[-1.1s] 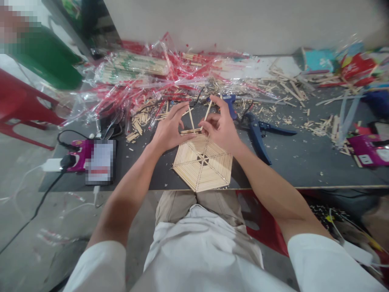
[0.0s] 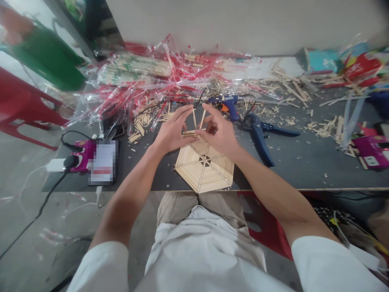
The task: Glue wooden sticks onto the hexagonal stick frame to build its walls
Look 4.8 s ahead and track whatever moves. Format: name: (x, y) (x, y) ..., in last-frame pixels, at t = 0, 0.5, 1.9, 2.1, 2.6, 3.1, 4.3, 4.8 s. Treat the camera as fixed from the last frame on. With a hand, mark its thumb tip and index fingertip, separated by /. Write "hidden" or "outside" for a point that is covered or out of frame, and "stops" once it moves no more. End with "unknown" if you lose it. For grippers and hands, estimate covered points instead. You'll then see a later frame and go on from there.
wooden stick: (194, 119) (197, 121) (199, 126) stops
left hand: (197, 138)/(196, 109) (197, 141)/(199, 111) (200, 143)/(201, 113) (200, 143)/(201, 113) (203, 148)/(205, 108) (205, 147)/(205, 107) (204, 146)/(201, 110) (205, 147)/(200, 111)
right hand: (194, 132)/(199, 106) (196, 129)/(194, 110) (200, 126)/(197, 114) (199, 126)/(198, 114) (200, 126)/(200, 112) (202, 126)/(200, 111) (200, 127)/(197, 112) (200, 127)/(197, 114)

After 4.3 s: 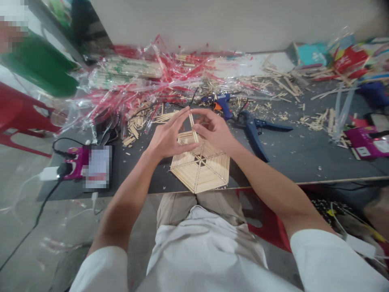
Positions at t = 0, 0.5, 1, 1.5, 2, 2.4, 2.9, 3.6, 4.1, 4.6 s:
left hand: (198, 146)/(193, 110) (198, 147)/(193, 112) (197, 147)/(190, 114) (196, 148)/(187, 117) (198, 145)/(189, 110) (197, 144)/(190, 104) (197, 145)/(192, 111) (195, 145)/(190, 115) (197, 142)/(186, 107) (200, 147)/(193, 108)
right hand: (192, 127)/(189, 113) (192, 128)/(190, 114) (191, 129)/(186, 116) (190, 130)/(185, 117) (189, 129)/(192, 127) (190, 126)/(197, 129) (187, 130)/(196, 132) (186, 132)/(195, 134) (194, 121)/(196, 127) (194, 134)/(191, 141)

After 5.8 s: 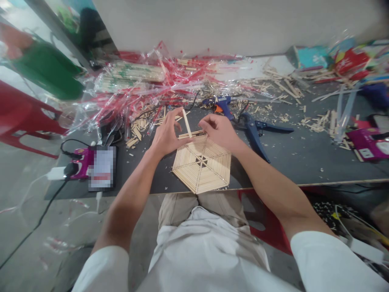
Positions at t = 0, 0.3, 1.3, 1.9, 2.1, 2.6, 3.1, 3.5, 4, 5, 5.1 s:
wooden stick: (187, 124) (183, 121) (182, 120) (186, 123) (186, 124) (186, 124) (186, 125) (186, 125) (187, 126) (187, 125) (179, 117)
wooden stick: (188, 124) (184, 121) (184, 120) (188, 123) (187, 124) (187, 124) (187, 125) (187, 125) (188, 126) (188, 125) (180, 117)
blue hot glue gun: (223, 105) (223, 105) (227, 100) (226, 96) (213, 106) (211, 108) (210, 110) (209, 111) (212, 108) (222, 99) (226, 99)
left hand: (196, 140)/(183, 109) (192, 137)/(178, 107) (193, 136)/(177, 105) (193, 142)/(184, 109) (193, 143)/(184, 111) (193, 141)/(183, 113) (192, 142)/(183, 114) (191, 142)/(183, 115) (192, 144)/(185, 114) (193, 140)/(185, 114) (186, 127)/(177, 108)
right hand: (198, 122)/(200, 128) (223, 109)/(215, 110) (228, 112)/(231, 99) (213, 108)/(220, 102) (207, 119)/(213, 111) (209, 121)/(213, 116) (209, 122)/(215, 119) (210, 122)/(217, 119) (212, 120)/(217, 118) (217, 109)/(221, 105) (218, 110)/(225, 103)

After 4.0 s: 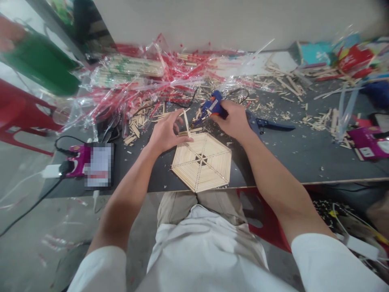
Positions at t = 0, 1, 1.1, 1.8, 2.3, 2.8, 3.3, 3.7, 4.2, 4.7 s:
wooden stick: (186, 123) (187, 122) (178, 113) (165, 113) (172, 114) (174, 113) (183, 116) (185, 117) (186, 119) (192, 125)
wooden stick: (187, 123) (188, 122) (179, 113) (166, 113) (172, 114) (175, 113) (184, 116) (186, 117) (186, 119) (192, 125)
blue hot glue gun: (213, 105) (223, 95) (226, 95) (228, 97) (229, 100) stops
wooden stick: (181, 114) (181, 114) (181, 114) (181, 114) (190, 123) (195, 108) (188, 116) (188, 118) (189, 120) (195, 126)
left hand: (191, 141)/(185, 110) (192, 138)/(185, 111) (185, 125)/(176, 105) (173, 126)/(161, 101) (179, 128)/(167, 103) (183, 126)/(167, 99) (194, 130)/(175, 101) (191, 130)/(180, 102) (195, 134)/(182, 103) (196, 143)/(190, 110)
right hand: (212, 117)/(217, 115) (217, 106)/(221, 102) (218, 106)/(225, 100) (221, 108)/(219, 102) (197, 123)/(193, 124) (204, 116)/(204, 117) (194, 124)/(194, 127) (193, 130)/(192, 132) (193, 128)/(196, 134) (193, 137)/(191, 109)

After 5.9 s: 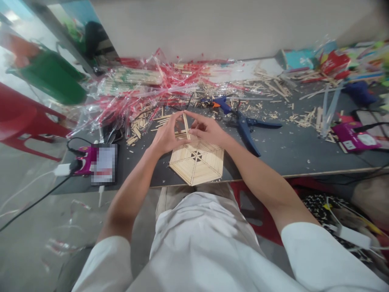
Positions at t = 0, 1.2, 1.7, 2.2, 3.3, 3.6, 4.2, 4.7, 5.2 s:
left hand: (192, 142)/(183, 112) (193, 142)/(186, 114) (194, 141)/(185, 112) (192, 140)/(182, 111) (186, 127)/(187, 126) (185, 127)/(187, 127) (179, 125)/(180, 123) (175, 124)/(177, 125) (166, 123)/(166, 122)
right hand: (187, 132)/(183, 112) (185, 129)/(183, 115) (189, 136)/(183, 111) (189, 130)/(183, 108) (188, 123)/(190, 126) (189, 126)/(187, 128) (202, 109)/(201, 111) (208, 120)/(198, 118) (218, 107)/(211, 106)

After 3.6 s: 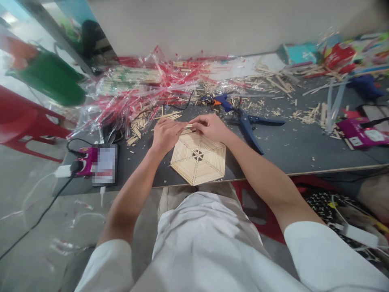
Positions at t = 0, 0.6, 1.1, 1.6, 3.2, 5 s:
left hand: (187, 126)/(189, 126) (180, 124)/(181, 122) (176, 124)/(178, 124) (166, 122)/(167, 122) (162, 120)/(167, 118) (171, 121)/(172, 119)
right hand: (190, 125)/(188, 127) (203, 107)/(203, 109) (210, 118)/(200, 117) (220, 105)/(213, 105) (203, 111)/(206, 118) (221, 63)/(226, 73)

